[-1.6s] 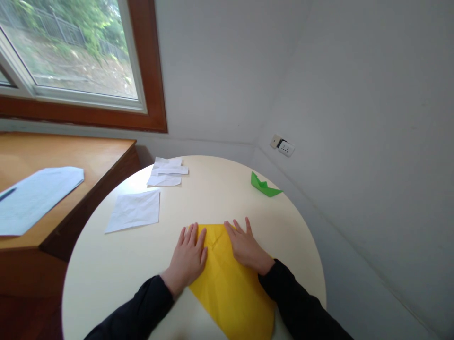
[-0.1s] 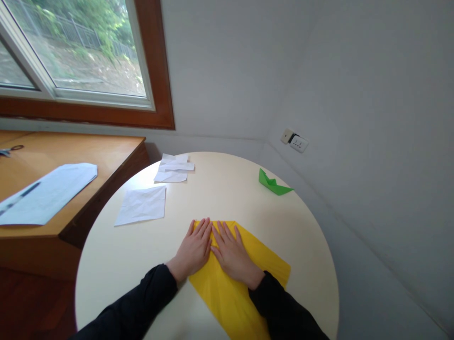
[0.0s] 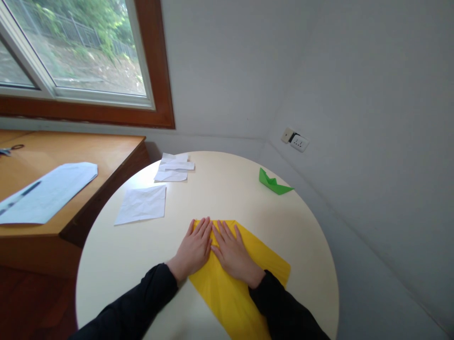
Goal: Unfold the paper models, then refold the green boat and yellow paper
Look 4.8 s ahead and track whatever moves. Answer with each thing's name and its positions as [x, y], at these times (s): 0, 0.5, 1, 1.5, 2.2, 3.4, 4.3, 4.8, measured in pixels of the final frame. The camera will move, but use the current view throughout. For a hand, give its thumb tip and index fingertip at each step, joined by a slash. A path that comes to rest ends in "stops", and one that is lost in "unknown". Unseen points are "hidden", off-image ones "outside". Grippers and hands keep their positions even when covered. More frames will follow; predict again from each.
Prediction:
yellow paper sheet: [236, 279] [242, 268] [235, 241] [217, 230] [213, 232] [208, 234] [207, 231] [206, 230]
left hand: [210, 239]/[214, 224] [207, 236]/[208, 221] [191, 251]/[198, 234] [199, 284]/[202, 264] [194, 284]/[206, 264] [190, 277]/[196, 256] [193, 277]/[201, 266] [195, 276]/[202, 270]
right hand: [212, 246]/[211, 227] [237, 250]/[236, 235] [240, 257]/[230, 239] [223, 231]/[215, 229] [220, 279]/[212, 257] [218, 298]/[211, 264] [216, 283]/[210, 266] [223, 272]/[214, 270]

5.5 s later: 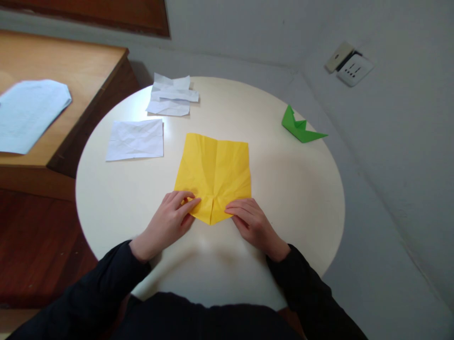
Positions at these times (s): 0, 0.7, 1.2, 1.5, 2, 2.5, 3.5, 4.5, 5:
left hand: [192, 210]/[203, 202] [190, 210]/[202, 203] [194, 210]/[199, 210] [196, 208]/[194, 213] [192, 203]/[186, 209] [191, 202]/[188, 200] [183, 197]/[183, 196] [224, 215]/[226, 192] [224, 206]/[221, 184]
right hand: [233, 213]/[224, 215] [235, 210]/[222, 209] [234, 209]/[227, 209] [234, 206]/[232, 201] [236, 202]/[234, 191] [238, 201]/[230, 198] [239, 203]/[228, 197] [234, 203]/[228, 195] [246, 204]/[240, 196]

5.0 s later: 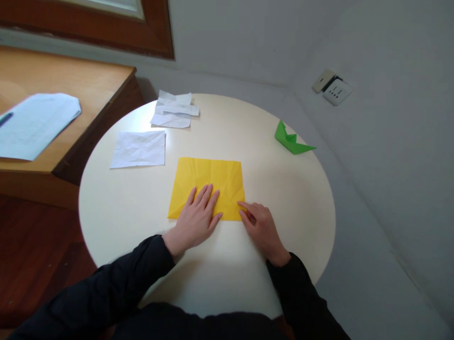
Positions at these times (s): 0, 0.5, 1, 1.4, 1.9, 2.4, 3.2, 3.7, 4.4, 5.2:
yellow paper sheet: [208, 190] [214, 188] [216, 188] [216, 187] [212, 182] stops
left hand: [221, 213]/[218, 192] [222, 216]/[222, 190] [213, 202]/[223, 192] [209, 202]/[218, 190] [208, 210]/[218, 192] [207, 210]/[219, 192] [206, 211]/[220, 187] [206, 211]/[220, 196] [209, 212]/[219, 196] [211, 211]/[221, 193]
right hand: [242, 211]/[236, 204] [241, 223]/[235, 212] [238, 218]/[220, 215] [237, 209]/[222, 213] [230, 203]/[231, 209] [228, 194]/[244, 197] [224, 193]/[227, 195] stops

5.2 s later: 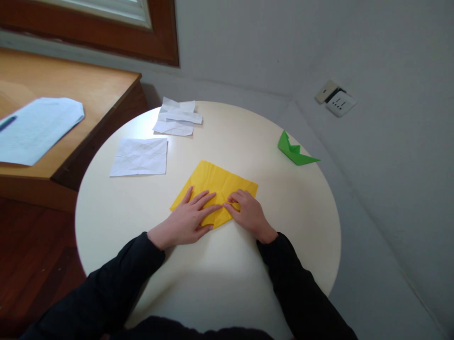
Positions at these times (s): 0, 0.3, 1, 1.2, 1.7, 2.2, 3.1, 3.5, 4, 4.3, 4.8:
right hand: [226, 203]/[230, 206] [228, 202]/[232, 206] [231, 202]/[234, 206] [231, 202]/[234, 206] [231, 202]/[235, 206] [231, 202]/[235, 206] [229, 205]/[232, 204] [227, 214]/[228, 197] [232, 215]/[233, 190] [245, 209]/[247, 182] [266, 196]/[255, 189]

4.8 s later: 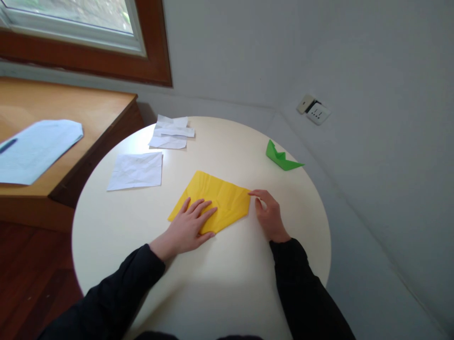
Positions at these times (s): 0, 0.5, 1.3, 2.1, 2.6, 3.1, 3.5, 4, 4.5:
yellow paper sheet: [211, 203] [215, 198] [216, 220] [226, 235] [225, 236] [223, 236] stops
left hand: [214, 232]/[216, 209] [205, 224]/[213, 217] [202, 222]/[211, 211] [213, 231]/[223, 221] [218, 230]/[224, 221] [216, 214]/[221, 211] [215, 213]/[221, 207] [215, 214]/[220, 207] [215, 213]/[219, 204]
right hand: [257, 201]/[247, 195] [239, 218]/[231, 206] [237, 203]/[229, 203] [229, 203]/[246, 172] [230, 207]/[246, 176] unknown

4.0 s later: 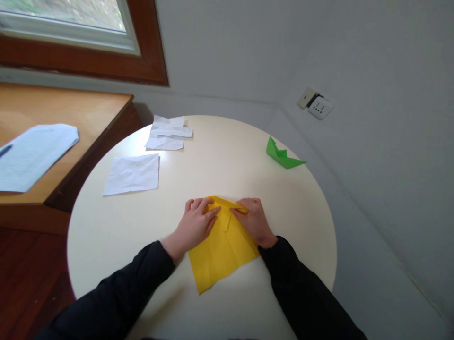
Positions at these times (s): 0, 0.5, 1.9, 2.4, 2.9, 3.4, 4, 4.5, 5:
right hand: [232, 208]/[231, 211] [234, 205]/[235, 207] [238, 206]/[238, 208] [247, 216]/[238, 215] [243, 217]/[237, 217] [245, 215]/[238, 214] [247, 215]/[239, 214] [247, 216]/[238, 213] [245, 223]/[234, 212]

